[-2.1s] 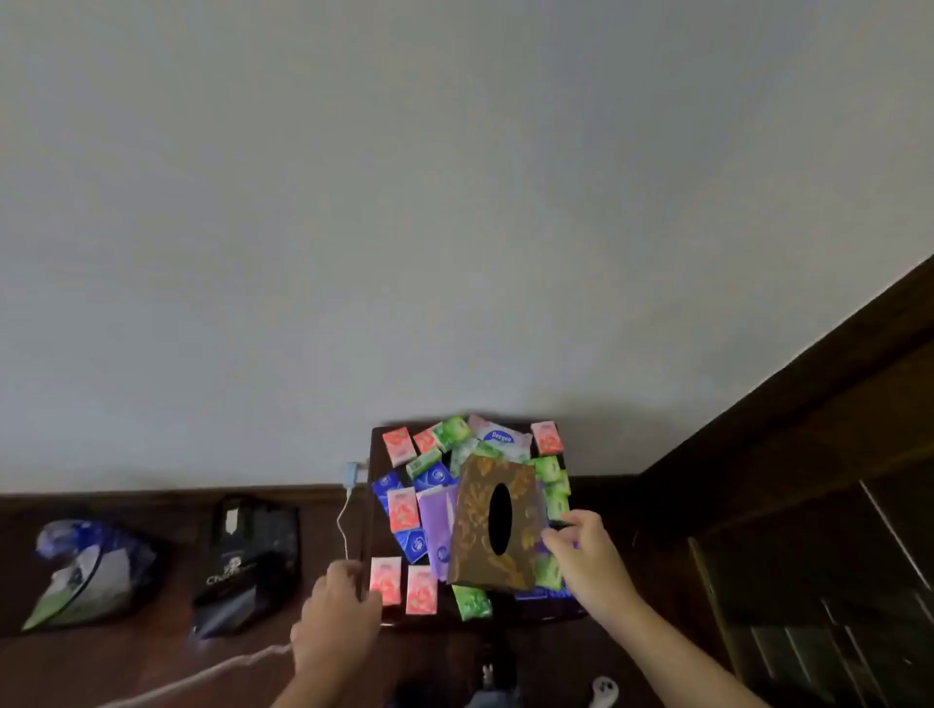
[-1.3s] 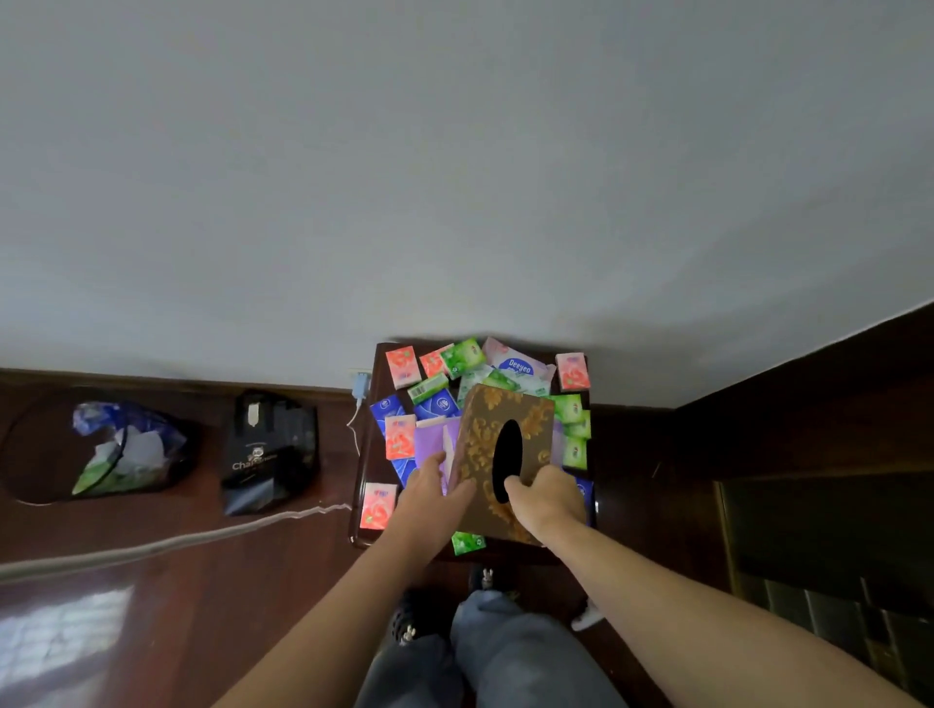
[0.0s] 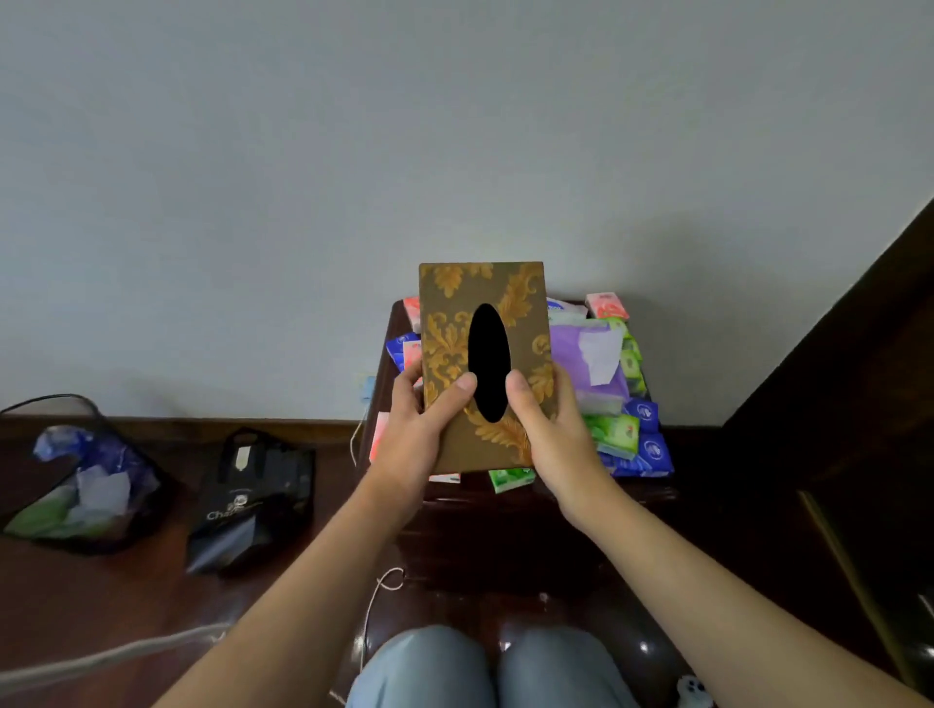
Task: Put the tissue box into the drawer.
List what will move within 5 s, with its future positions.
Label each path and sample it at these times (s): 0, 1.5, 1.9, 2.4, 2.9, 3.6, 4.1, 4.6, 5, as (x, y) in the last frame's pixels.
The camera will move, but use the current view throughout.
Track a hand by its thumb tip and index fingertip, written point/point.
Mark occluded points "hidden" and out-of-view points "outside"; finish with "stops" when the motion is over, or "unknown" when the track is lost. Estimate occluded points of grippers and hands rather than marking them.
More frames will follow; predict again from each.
brown floral tissue box: (486, 365) (511, 479) (507, 469) (518, 460) (517, 456) (434, 503) (383, 602) (432, 644) (479, 636)
wooden drawer: (518, 523) (518, 523) (518, 523) (518, 523) (518, 523) (530, 594) (506, 635) (518, 630) (518, 630)
left hand: (476, 382)/(440, 359) (518, 540)/(458, 478) (515, 516)/(463, 467) (523, 509)/(478, 464) (521, 509)/(479, 466) (437, 570)/(387, 512) (374, 670)/(347, 614) (424, 694)/(411, 662) (454, 633)/(447, 629)
right hand: (512, 372)/(527, 348) (642, 550)/(628, 549) (590, 550)/(619, 540) (603, 536)/(628, 531) (605, 548)/(626, 537) (513, 632)/(524, 568) (522, 687)/(527, 661) outside/(517, 706) (482, 656)/(491, 628)

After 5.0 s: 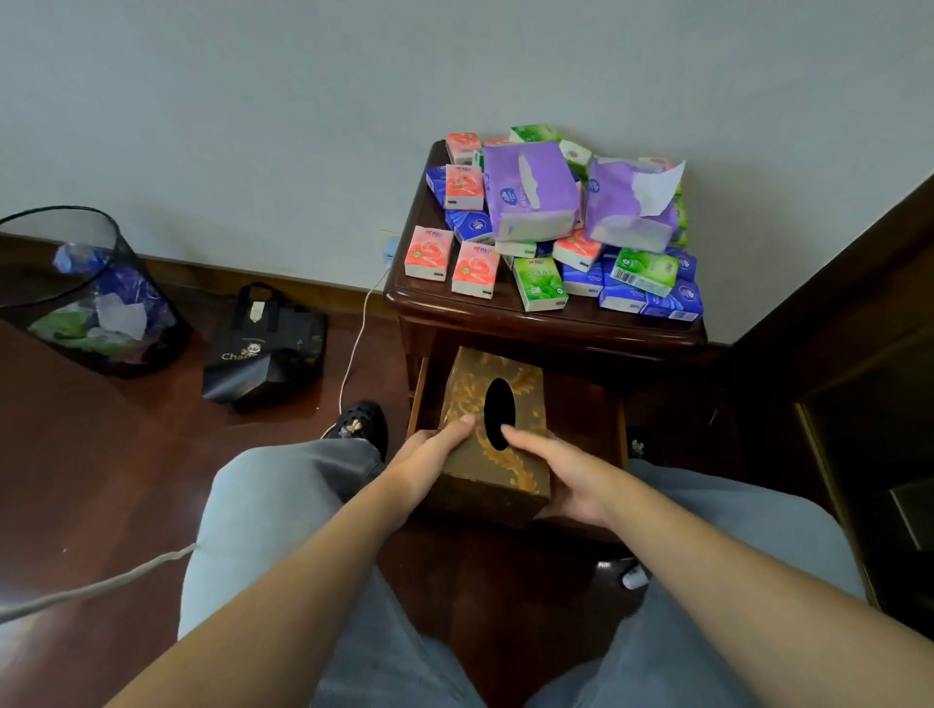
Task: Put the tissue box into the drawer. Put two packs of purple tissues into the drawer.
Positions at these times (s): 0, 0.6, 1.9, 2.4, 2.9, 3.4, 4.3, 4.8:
brown floral tissue box: (493, 432) (483, 423) (461, 393) (467, 383) stops
purple tissue pack: (530, 190) (530, 190) (530, 190) (530, 190) (530, 190) (531, 186) (509, 312) (464, 442)
purple tissue pack with protruding tissue: (632, 204) (632, 204) (632, 204) (632, 204) (632, 204) (632, 197) (624, 312) (550, 436)
left hand: (476, 413)/(460, 433) (437, 420)/(412, 412) (457, 437)/(411, 408) (467, 342)/(467, 349) (524, 188)/(473, 203) (523, 203)/(477, 205) (518, 338)/(503, 314) (466, 460)/(456, 444)
right hand: (496, 441)/(501, 437) (479, 425)/(504, 444) (478, 439)/(498, 402) (508, 361)/(501, 375) (659, 192)/(685, 199) (631, 203)/(657, 237) (613, 344)/(610, 311) (547, 464)/(546, 449)

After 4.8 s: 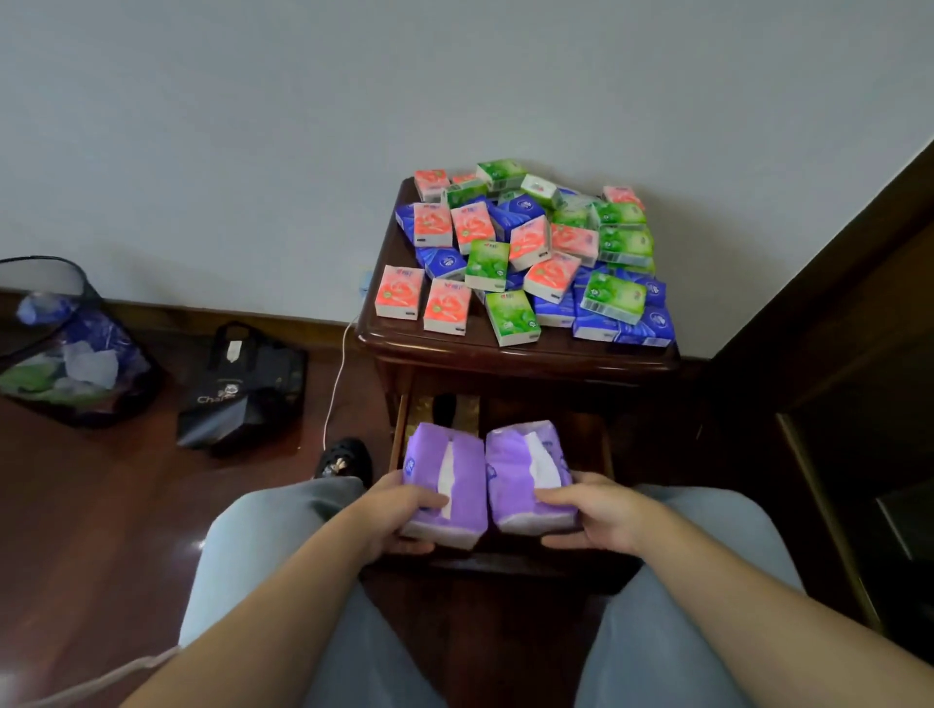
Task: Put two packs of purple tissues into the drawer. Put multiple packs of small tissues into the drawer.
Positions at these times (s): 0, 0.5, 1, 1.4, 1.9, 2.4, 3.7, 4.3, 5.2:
purple tissue pack: (445, 483) (440, 452) (447, 448) (506, 453) (565, 478) (560, 452) (559, 427) stops
purple tissue pack with protruding tissue: (528, 476) (517, 439) (508, 429) stops
left hand: (448, 502)/(437, 485) (444, 468)/(418, 457) (443, 469)/(415, 436) (503, 469)/(476, 439) (489, 475)/(477, 436) (491, 491)/(474, 450) (483, 468)/(473, 436) (512, 329)/(504, 316) (461, 330)/(452, 303)
right hand: (531, 501)/(529, 484) (520, 450)/(531, 445) (499, 449)/(514, 434) (508, 464)/(507, 461) (569, 501)/(574, 490) (565, 464)/(574, 470) (543, 441)/(536, 439) (593, 285)/(636, 273) (595, 310)/(642, 278)

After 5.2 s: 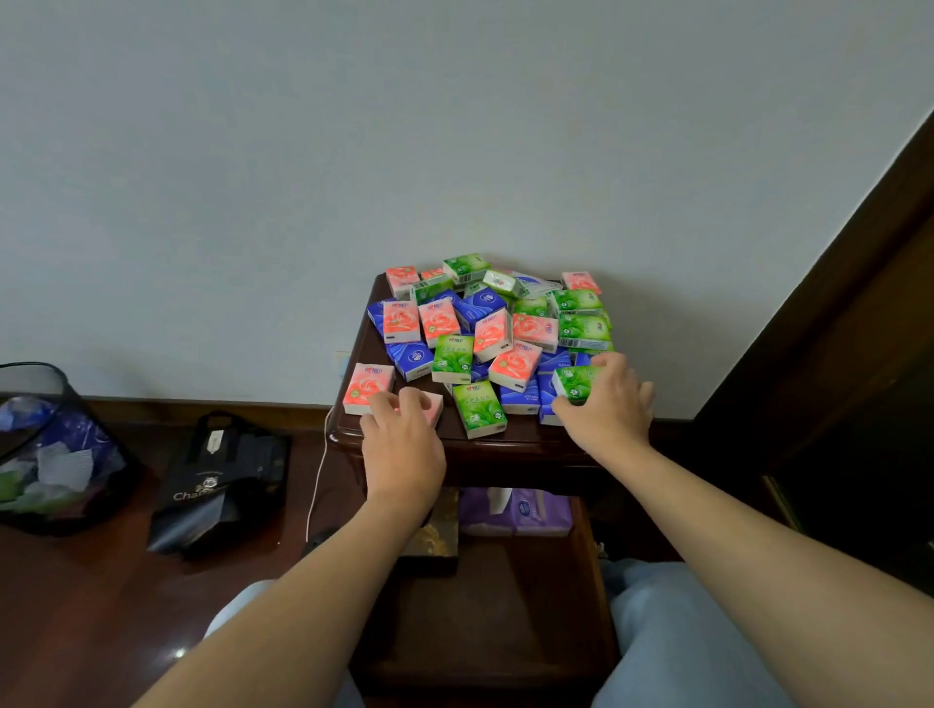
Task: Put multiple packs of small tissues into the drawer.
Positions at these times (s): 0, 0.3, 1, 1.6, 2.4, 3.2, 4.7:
small green tissue pack: (576, 382) (547, 436) (435, 610) (391, 633) stops
small pink tissue pack: (428, 406) (401, 459) (354, 539) (357, 543) (434, 604) (425, 635) (427, 636)
small green tissue pack: (479, 409) (479, 409) (479, 409) (479, 409) (479, 409) (479, 409) (488, 463)
small pink tissue pack: (368, 387) (368, 387) (368, 387) (368, 387) (368, 387) (368, 387) (386, 378)
left hand: (428, 426)/(417, 401) (408, 494)/(378, 443) (381, 565)/(348, 519) (352, 533)/(344, 518) (363, 567)/(361, 552) (371, 598)/(366, 559) (392, 414)/(367, 358)
right hand: (556, 399)/(597, 365) (523, 469)/(562, 400) (435, 610)/(435, 582) (398, 630)/(400, 607) (434, 602)/(431, 573) (432, 633)/(433, 604) (487, 496)/(493, 433)

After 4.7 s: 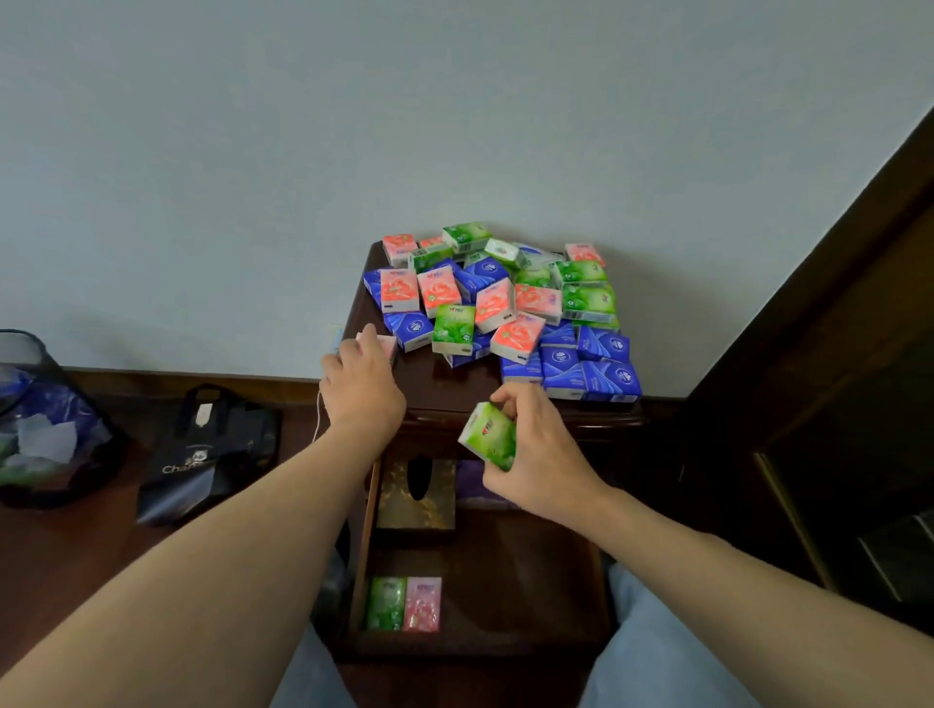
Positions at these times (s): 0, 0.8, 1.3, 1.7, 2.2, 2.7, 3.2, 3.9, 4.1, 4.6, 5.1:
small green tissue pack: (490, 435) (523, 555) (475, 587) (456, 603) stops
small pink tissue pack: (382, 347) (411, 557) (416, 563) (408, 558) (428, 561) (498, 589) (490, 606) stops
small pink tissue pack: (517, 336) (517, 336) (517, 336) (517, 336) (517, 336) (517, 336) (517, 336) (517, 336) (517, 336) (517, 336) (535, 329)
left hand: (389, 385)/(362, 327) (445, 588)/(411, 541) (411, 557)/(409, 535) (404, 541)/(396, 525) (425, 581)/(415, 537) (425, 594)/(432, 562) (430, 610)/(426, 567) (435, 525)/(432, 522) (452, 430)/(442, 441) (468, 356)/(434, 318) (460, 348)/(422, 300)
right hand: (488, 468)/(495, 404) (519, 528)/(510, 519) (475, 577)/(473, 553) (460, 598)/(461, 574) (468, 539)/(466, 537) (501, 571)/(495, 559) (497, 594)/(485, 576) (487, 541)/(475, 526) (508, 439)/(502, 421) (504, 357)/(537, 312) (515, 350)/(554, 298)

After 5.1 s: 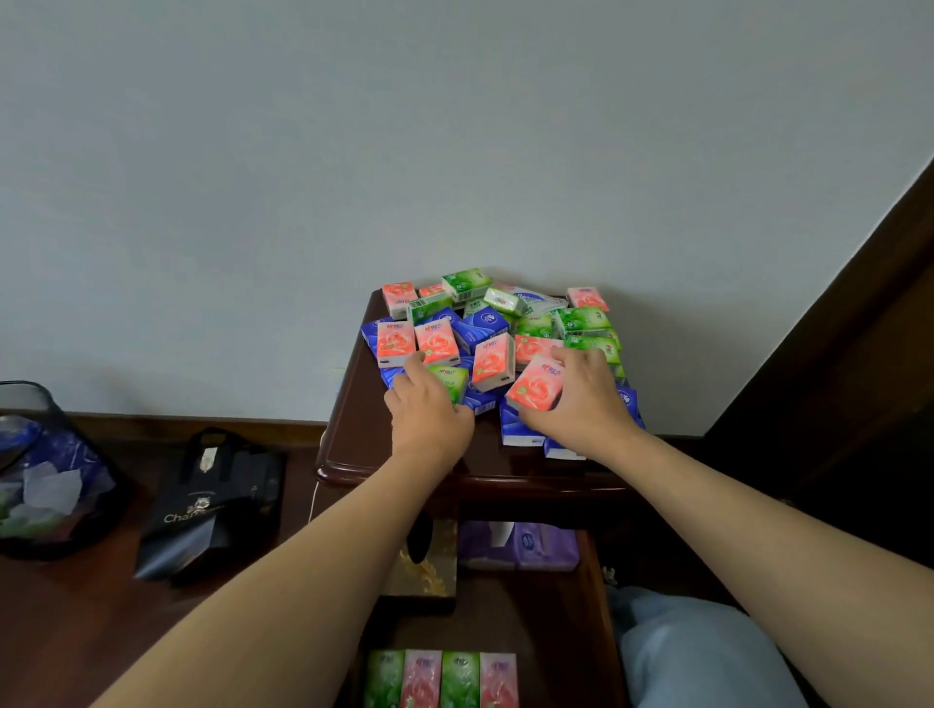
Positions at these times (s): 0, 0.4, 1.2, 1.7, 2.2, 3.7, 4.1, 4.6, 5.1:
small green tissue pack: (448, 382) (435, 467) (454, 659) (449, 660) (450, 664) (570, 663) (569, 697) stops
small pink tissue pack: (536, 385) (546, 446) (539, 661) (535, 682) stops
left hand: (458, 407)/(418, 358) (460, 501)/(403, 427) (455, 683)/(451, 633) (436, 673)/(434, 618) (433, 698)/(426, 636) (489, 663)/(483, 635) (485, 681)/(474, 647) (461, 681)/(460, 641) (450, 599)/(430, 574)
right hand: (514, 409)/(554, 352) (518, 489)/(555, 414) (536, 666)/(523, 629) (547, 667)/(533, 644) (539, 674)/(531, 648) (564, 651)/(557, 625) (572, 674)/(566, 664) (503, 680)/(507, 641) (506, 588)/(535, 555)

